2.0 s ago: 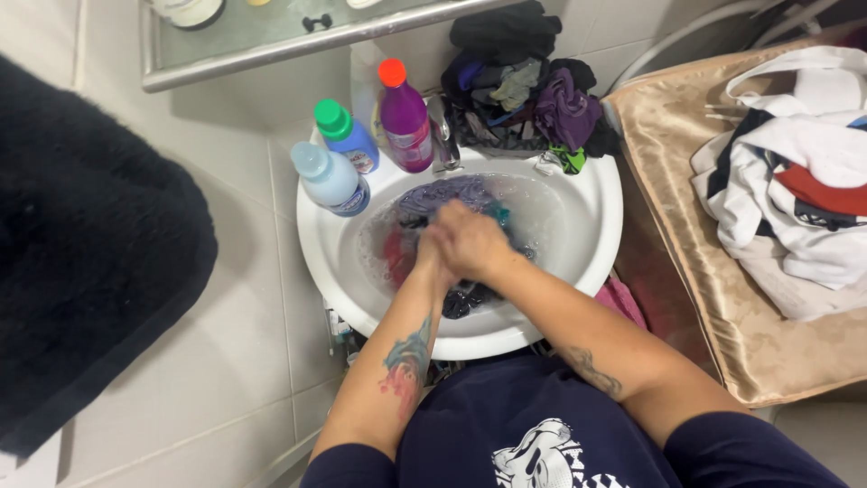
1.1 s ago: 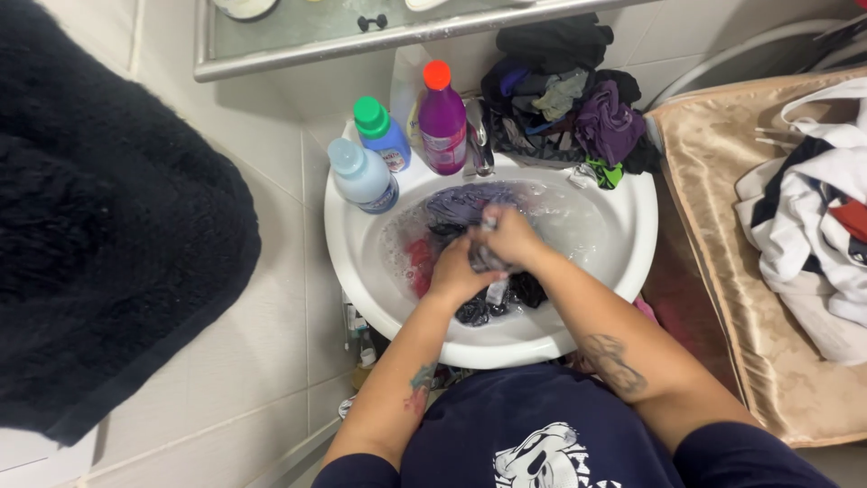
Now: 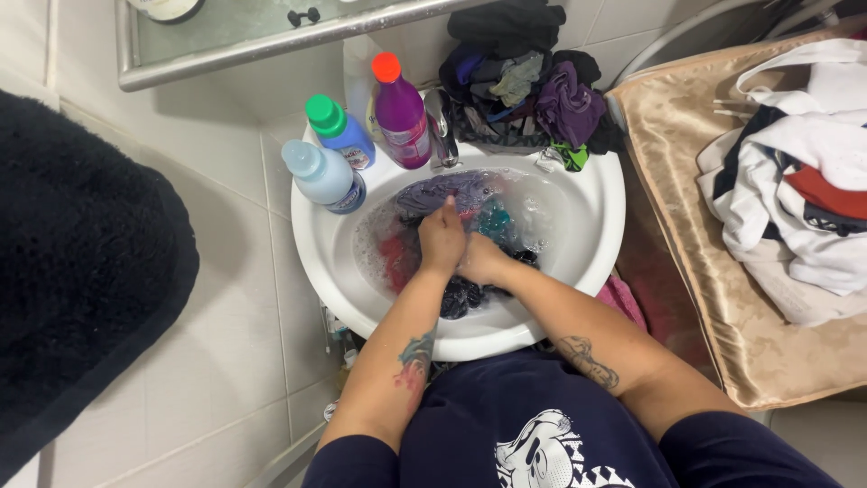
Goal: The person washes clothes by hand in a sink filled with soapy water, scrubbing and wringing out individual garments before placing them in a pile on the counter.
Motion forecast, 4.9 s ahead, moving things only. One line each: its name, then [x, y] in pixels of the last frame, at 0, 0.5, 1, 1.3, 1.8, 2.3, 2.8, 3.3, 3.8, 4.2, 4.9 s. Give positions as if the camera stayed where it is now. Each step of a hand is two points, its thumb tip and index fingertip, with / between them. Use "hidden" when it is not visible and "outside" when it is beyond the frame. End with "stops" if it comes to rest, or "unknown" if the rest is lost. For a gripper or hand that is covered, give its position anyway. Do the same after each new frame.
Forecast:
light gray striped garment: [462, 244] [465, 235] [561, 63] [546, 77] [566, 91] stops
lavender-gray garment: [436, 192] [436, 192] [436, 192] [436, 192] [436, 192] [454, 230] [439, 203] [480, 234] [460, 247] [436, 202] [456, 233]
left hand: [452, 199]/[458, 223] [437, 209]/[438, 214] [416, 287]/[410, 287] [425, 285]/[419, 288] [432, 295]/[423, 303] [434, 293]/[426, 297] [430, 192]/[458, 182] [450, 223]/[455, 235] [448, 262]/[439, 267] [429, 194]/[448, 192] [415, 244]/[405, 227]
right hand: [446, 268]/[447, 257] [467, 254]/[467, 226] [558, 87]/[574, 45] [537, 98]/[567, 38] [474, 188]/[470, 186] [458, 268]/[463, 262] [415, 205]/[430, 188] [514, 179]/[523, 192] [486, 235]/[481, 233] [424, 189]/[420, 188] [498, 217]/[504, 210]

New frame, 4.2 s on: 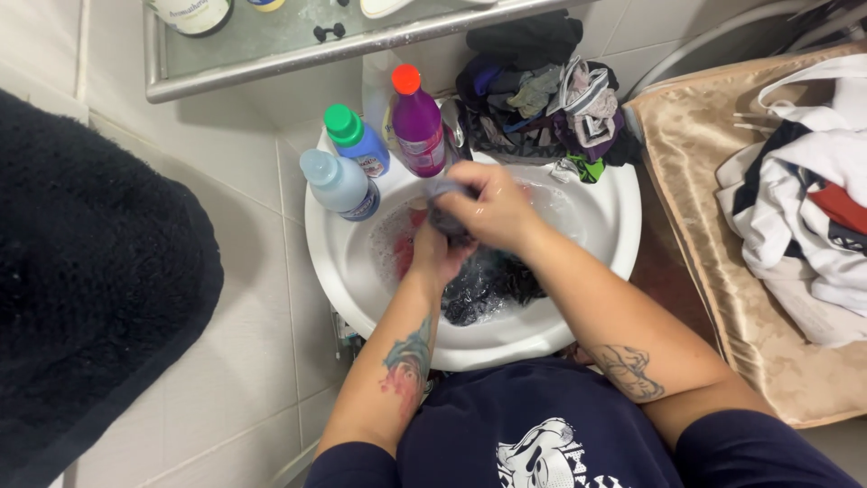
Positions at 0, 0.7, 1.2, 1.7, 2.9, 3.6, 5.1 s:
lavender-gray garment: [448, 210] [467, 241] [459, 239] [466, 225] [473, 260] [583, 42] [575, 64]
left hand: [441, 202]/[459, 199] [425, 250]/[415, 233] [485, 263]/[450, 224] [470, 219]/[457, 195] [445, 212]/[461, 231] [419, 293]/[413, 295] [423, 291]/[413, 300]
right hand: [439, 198]/[434, 197] [509, 226]/[514, 219] [449, 221]/[449, 229] [502, 215]/[473, 207] [470, 268]/[468, 250] [547, 80]/[618, 15] [446, 277]/[442, 263]

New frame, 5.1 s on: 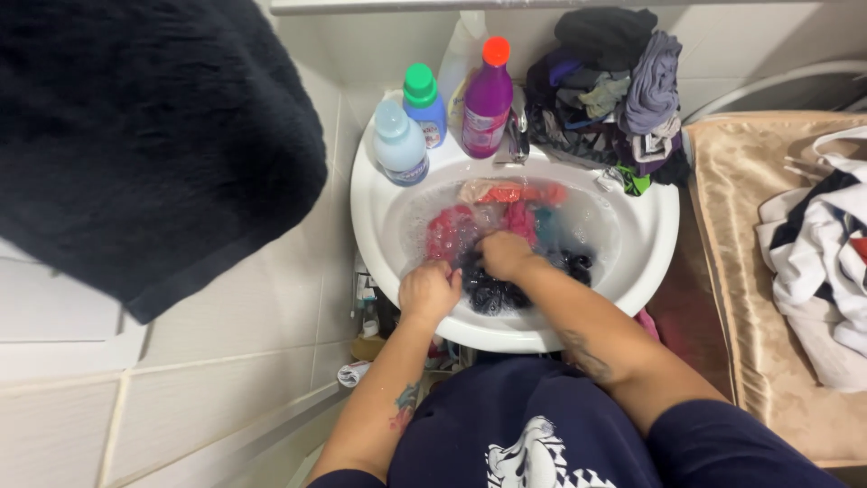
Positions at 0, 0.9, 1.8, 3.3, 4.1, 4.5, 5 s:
black garment with thin stripe: [496, 282] [534, 223] [537, 229] [508, 233] [504, 177] [512, 234] [497, 231]
left hand: [459, 272]/[447, 280] [461, 277]/[450, 284] [464, 281]/[458, 281] [473, 269]/[463, 238] [483, 186]/[502, 174] [505, 226]/[516, 237] [469, 281]/[476, 239]
right hand: [479, 267]/[476, 253] [557, 181]/[567, 192] [498, 268]/[506, 259] [493, 258]/[496, 248] [492, 195]/[487, 175] [539, 172]/[533, 184] [494, 262]/[495, 258]

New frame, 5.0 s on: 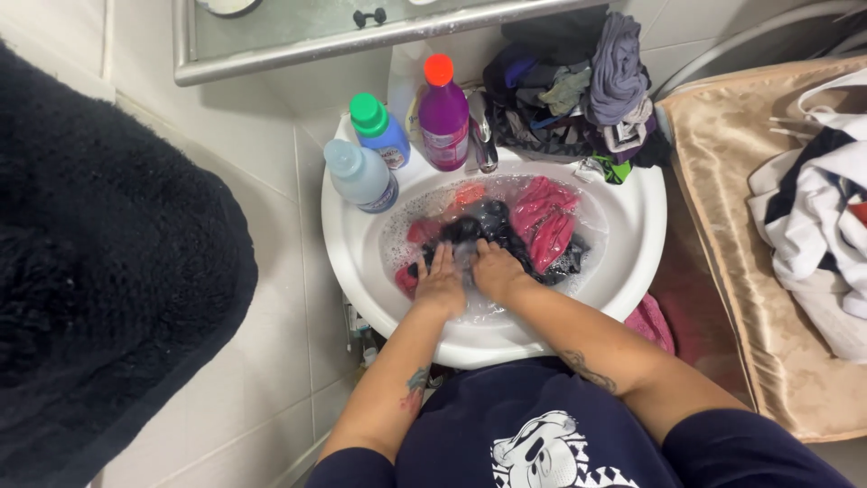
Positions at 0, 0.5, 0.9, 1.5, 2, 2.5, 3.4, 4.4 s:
black garment with thin stripe: [477, 233] [498, 183] [492, 235] [488, 232] [487, 245] [499, 238] [515, 269] [619, 37]
left hand: [458, 290]/[457, 246] [483, 220]/[468, 194] [493, 206]/[486, 187] [480, 198]/[480, 215] [486, 189]/[491, 189] [490, 192]/[492, 213] [453, 239]/[478, 229] [440, 290]/[429, 296]
right hand: [479, 266]/[480, 261] [539, 155]/[528, 138] [522, 219]/[471, 229] [455, 271]/[461, 247] [497, 243]/[475, 231] [469, 266]/[474, 252] [527, 249]/[529, 213] [567, 39]/outside

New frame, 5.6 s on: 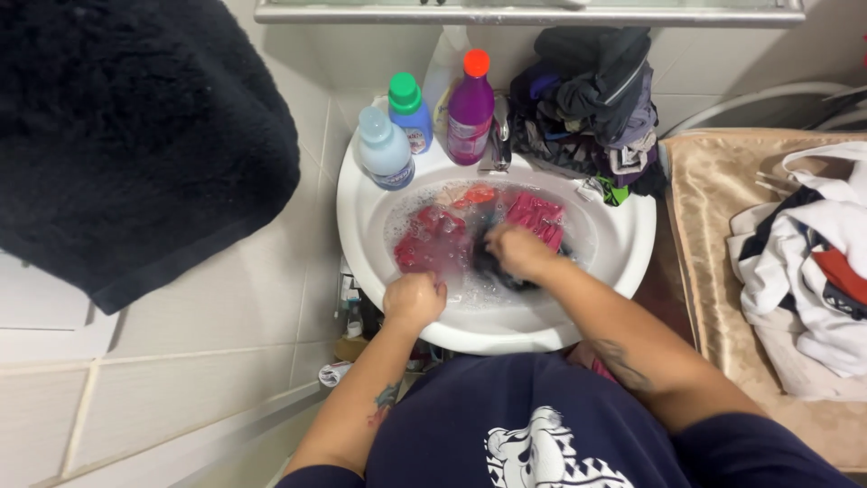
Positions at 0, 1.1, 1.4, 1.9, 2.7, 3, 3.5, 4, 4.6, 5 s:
small black garment: [493, 258] [490, 245] [481, 250] [493, 196] [469, 254] [477, 220] [497, 204] [491, 228] [499, 246] [498, 244]
left hand: [443, 285]/[433, 287] [459, 237]/[455, 243] [474, 268]/[460, 252] [477, 171]/[503, 176] [457, 290]/[452, 250] [501, 247]/[489, 211] [503, 200]/[496, 184] [487, 203]/[491, 207] [516, 214]/[516, 217] [528, 226]/[508, 233]
right hand: [491, 247]/[487, 242] [522, 242]/[525, 237] [495, 254]/[497, 249] [480, 206]/[492, 203] [496, 281]/[486, 272] [490, 206]/[481, 212] [556, 203]/[508, 208] [471, 246]/[478, 222] [531, 236]/[475, 237] [469, 264]/[472, 265]

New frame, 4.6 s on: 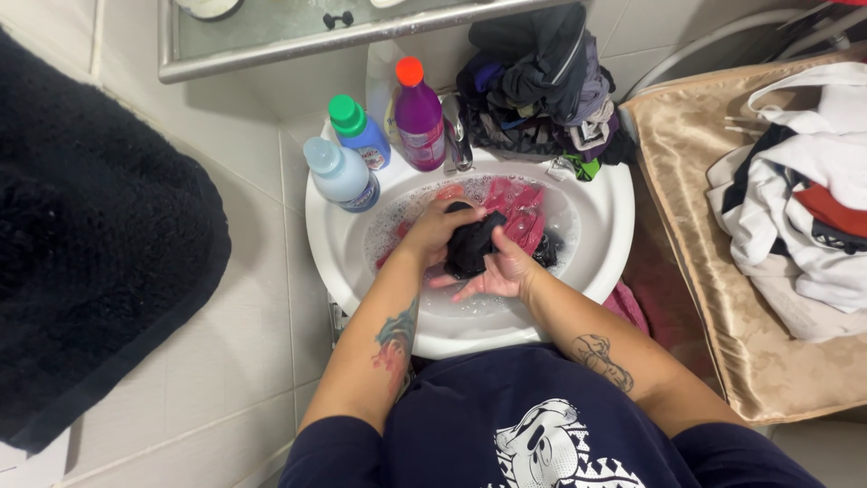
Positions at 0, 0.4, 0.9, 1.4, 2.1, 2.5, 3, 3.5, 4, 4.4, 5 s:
small black garment: [473, 244] [475, 241] [474, 238] [475, 243] [467, 251] [520, 127] [553, 47] [532, 43] stops
bright pink garment: [518, 210] [518, 210] [518, 210] [518, 210] [518, 210] [518, 210] [518, 210] [481, 234] [468, 247] [455, 230] [472, 267]
left hand: [483, 209]/[485, 212] [500, 217]/[483, 227] [470, 203]/[466, 217] [508, 230]/[494, 234] [449, 197]/[460, 218] [432, 290]/[425, 291] [425, 285]/[415, 295] [425, 287]/[414, 296] [428, 290]/[417, 296] [431, 293]/[417, 296] [444, 296]/[427, 279]
right hand: [501, 229]/[449, 240] [452, 265]/[455, 265] [457, 258]/[465, 238] [460, 271]/[459, 264] [464, 266]/[472, 240] [515, 156]/[523, 120] [489, 71]/outside [485, 199]/[486, 186] [462, 227]/[470, 229] [448, 192]/[480, 189] [453, 245]/[457, 240]

